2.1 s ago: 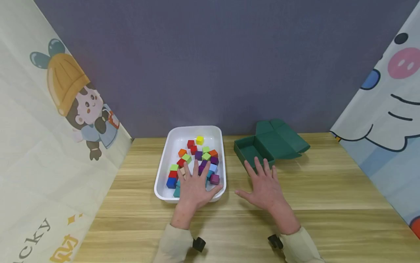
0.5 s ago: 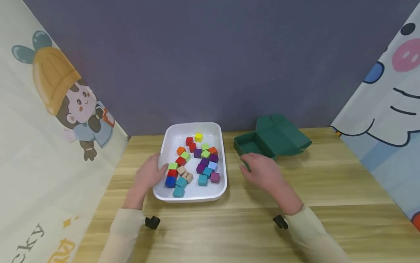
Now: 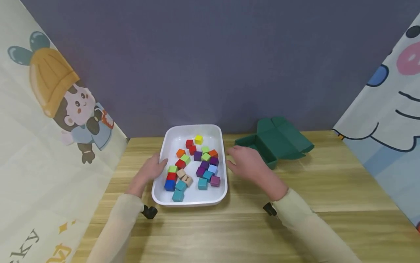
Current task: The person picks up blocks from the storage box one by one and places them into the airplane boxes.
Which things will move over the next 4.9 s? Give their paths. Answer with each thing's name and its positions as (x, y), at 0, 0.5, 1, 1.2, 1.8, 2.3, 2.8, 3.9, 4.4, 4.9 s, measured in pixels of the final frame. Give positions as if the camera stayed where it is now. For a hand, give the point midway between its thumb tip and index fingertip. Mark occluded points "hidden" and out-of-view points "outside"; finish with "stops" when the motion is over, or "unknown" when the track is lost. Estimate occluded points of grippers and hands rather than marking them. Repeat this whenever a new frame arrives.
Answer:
right hand: (228, 160) (200, 146) (198, 140) (200, 140) (224, 141) (251, 162) (257, 174) (198, 142) stops

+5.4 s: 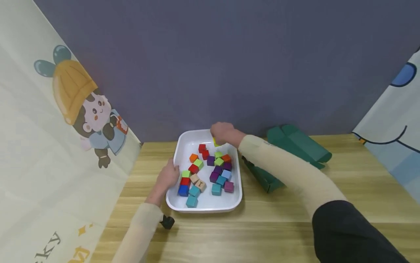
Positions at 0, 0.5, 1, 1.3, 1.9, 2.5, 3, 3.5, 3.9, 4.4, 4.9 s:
yellow cube block: (215, 142) (248, 148) (252, 156) stops
red cube block: (202, 148) (202, 148) (202, 148) (202, 148) (202, 148) (202, 148) (202, 148) (202, 148) (207, 147) (213, 144) (220, 142)
right hand: (219, 141) (251, 148) (254, 156) (256, 157) (254, 155) (253, 155) (219, 146) (203, 149) (200, 152) (199, 147) (221, 144)

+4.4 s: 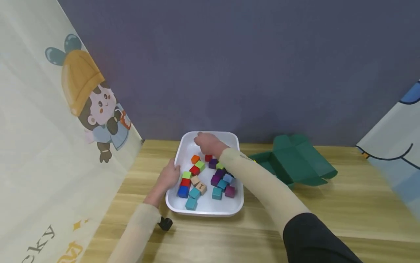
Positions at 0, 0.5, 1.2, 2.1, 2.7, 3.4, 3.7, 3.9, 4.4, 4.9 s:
red cube block: (217, 149) (225, 147) (259, 158) (260, 165) stops
right hand: (202, 150) (225, 150) (263, 161) (262, 166) (263, 161) (261, 162) (262, 163) (262, 164) (243, 154) (213, 154)

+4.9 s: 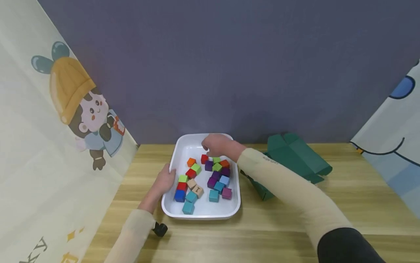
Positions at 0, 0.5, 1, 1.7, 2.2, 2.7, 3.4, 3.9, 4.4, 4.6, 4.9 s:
red cube block: (204, 159) hidden hidden (218, 156) (243, 160) (260, 159) (262, 163) stops
right hand: (208, 155) (202, 159) (202, 156) (219, 159) (245, 164) (264, 161) stops

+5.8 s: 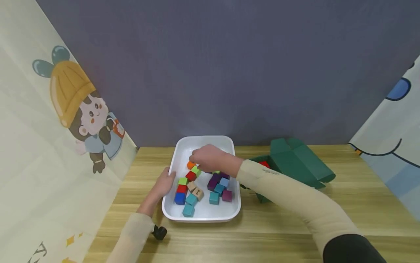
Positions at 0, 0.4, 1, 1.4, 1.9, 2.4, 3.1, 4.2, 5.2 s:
red cube block: (191, 176) (189, 177) (187, 173) (206, 164) (247, 163) (256, 168) (255, 172) stops
right hand: (198, 170) (189, 179) (189, 176) (208, 168) (249, 166) (261, 172) (259, 176) (254, 167) (182, 197)

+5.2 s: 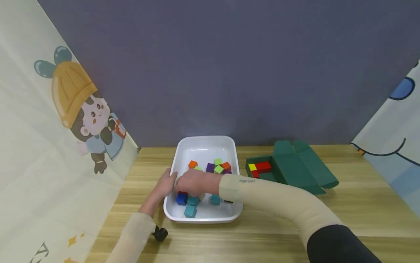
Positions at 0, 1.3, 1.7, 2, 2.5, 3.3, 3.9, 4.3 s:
red cube block: hidden (244, 164) (259, 163) (262, 168) (260, 171) (260, 173) (263, 174) hidden
right hand: (183, 198) (246, 167) (263, 166) (267, 170) (266, 173) (263, 176) (228, 166) (203, 167)

